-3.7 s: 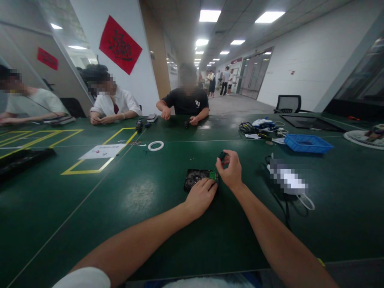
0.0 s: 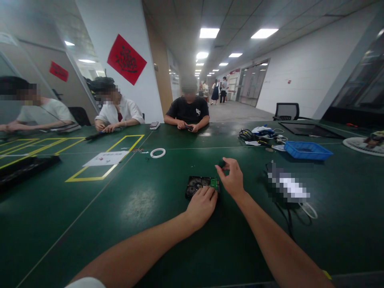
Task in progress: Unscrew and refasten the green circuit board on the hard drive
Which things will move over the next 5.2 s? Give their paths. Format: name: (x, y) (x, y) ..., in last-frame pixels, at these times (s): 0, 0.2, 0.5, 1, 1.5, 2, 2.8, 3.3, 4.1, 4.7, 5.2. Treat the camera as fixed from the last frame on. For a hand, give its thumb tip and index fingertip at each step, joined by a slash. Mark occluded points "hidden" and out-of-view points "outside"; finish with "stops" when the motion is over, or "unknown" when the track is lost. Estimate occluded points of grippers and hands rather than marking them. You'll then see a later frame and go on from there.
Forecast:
screwdriver with dark green handle: (220, 168) (221, 167) (220, 168) (221, 166) (221, 167) (220, 167) (220, 166) (222, 166) (231, 173) stops
left hand: (214, 197)/(217, 192) (214, 198)/(218, 192) (214, 197)/(217, 193) (214, 198)/(218, 192) (214, 198)/(218, 192) (213, 197)/(218, 192) (213, 198)/(218, 191) (213, 198)/(217, 192) (191, 163)/(191, 165) stops
right hand: (219, 166)/(223, 158) (221, 166)/(223, 157) (219, 167)/(222, 159) (219, 166)/(224, 156) (219, 166)/(223, 157) (217, 167)/(224, 156) (219, 167)/(225, 156) (220, 166)/(228, 156) (231, 167)/(235, 163) (232, 168)/(235, 164) (234, 167)/(238, 164)

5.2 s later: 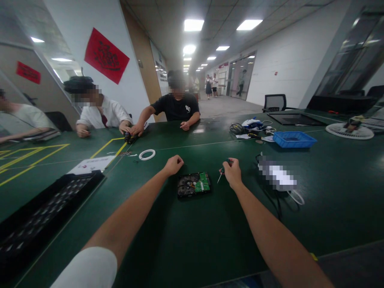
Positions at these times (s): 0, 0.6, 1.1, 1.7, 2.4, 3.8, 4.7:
screwdriver with dark green handle: (223, 170) (223, 170) (223, 170) (210, 172) (208, 174) (214, 175) (211, 176)
left hand: (183, 162)/(182, 162) (183, 163)/(184, 161) (185, 161)/(185, 159) (201, 166)/(201, 164) (200, 165)/(200, 162) (200, 179)/(194, 175) (200, 179)/(193, 174)
right hand: (224, 162)/(228, 159) (225, 162)/(229, 158) (213, 162)/(215, 164) (203, 169)/(202, 169) (204, 173)/(202, 172) (207, 178)/(207, 179) (204, 181)/(206, 180)

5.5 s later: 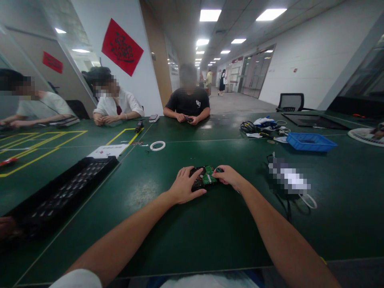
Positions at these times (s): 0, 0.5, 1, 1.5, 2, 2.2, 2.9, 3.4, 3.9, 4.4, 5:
screwdriver with dark green handle: (221, 171) (229, 169) (229, 158) (228, 162) (227, 160) (227, 159) (223, 159) stops
right hand: (213, 175)/(214, 173) (224, 160)/(224, 155) (224, 157)/(228, 148) (224, 157)/(224, 150) (223, 156)/(227, 151) (224, 158)/(228, 150) (220, 158)/(225, 149) stops

